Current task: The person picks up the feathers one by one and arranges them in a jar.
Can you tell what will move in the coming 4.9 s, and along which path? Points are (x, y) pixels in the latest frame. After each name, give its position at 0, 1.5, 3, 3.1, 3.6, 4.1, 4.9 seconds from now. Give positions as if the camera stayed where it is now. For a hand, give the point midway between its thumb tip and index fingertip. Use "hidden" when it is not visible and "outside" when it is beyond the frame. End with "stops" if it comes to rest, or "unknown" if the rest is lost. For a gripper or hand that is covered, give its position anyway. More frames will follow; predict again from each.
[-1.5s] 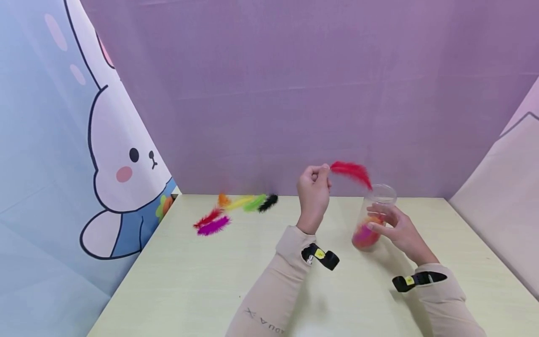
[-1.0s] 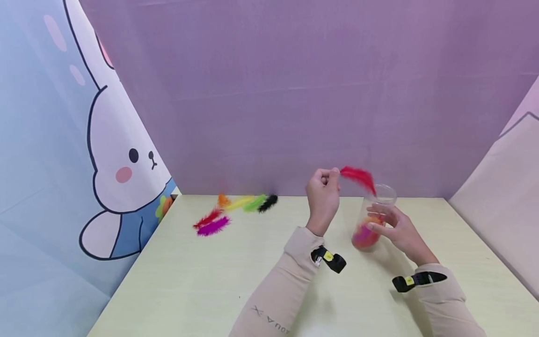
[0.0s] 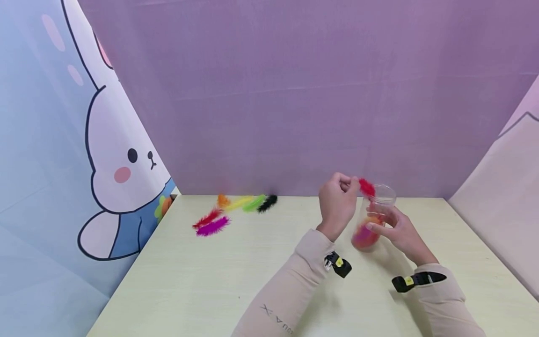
red feather: (367, 188) hidden (365, 234) stops
left hand: (355, 182) (369, 188) (306, 205) (299, 207) (268, 209) (258, 209) (256, 211)

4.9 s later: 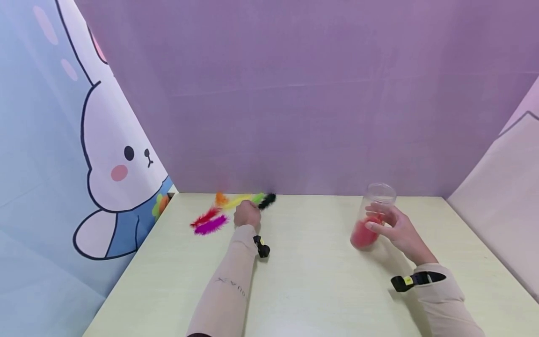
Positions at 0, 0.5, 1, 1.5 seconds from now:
left hand: (254, 210) (256, 209) (261, 200) (269, 193)

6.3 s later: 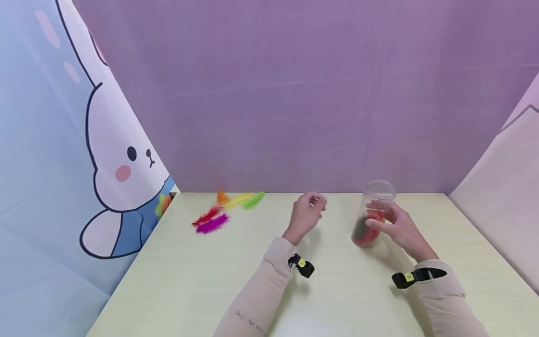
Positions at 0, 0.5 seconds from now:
left hand: (324, 200) (283, 208)

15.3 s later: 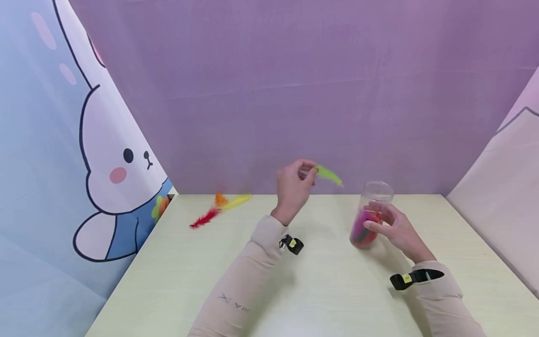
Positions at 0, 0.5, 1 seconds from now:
green feather: (329, 174) (351, 176) (362, 169)
left hand: (316, 168) (338, 168) (348, 163)

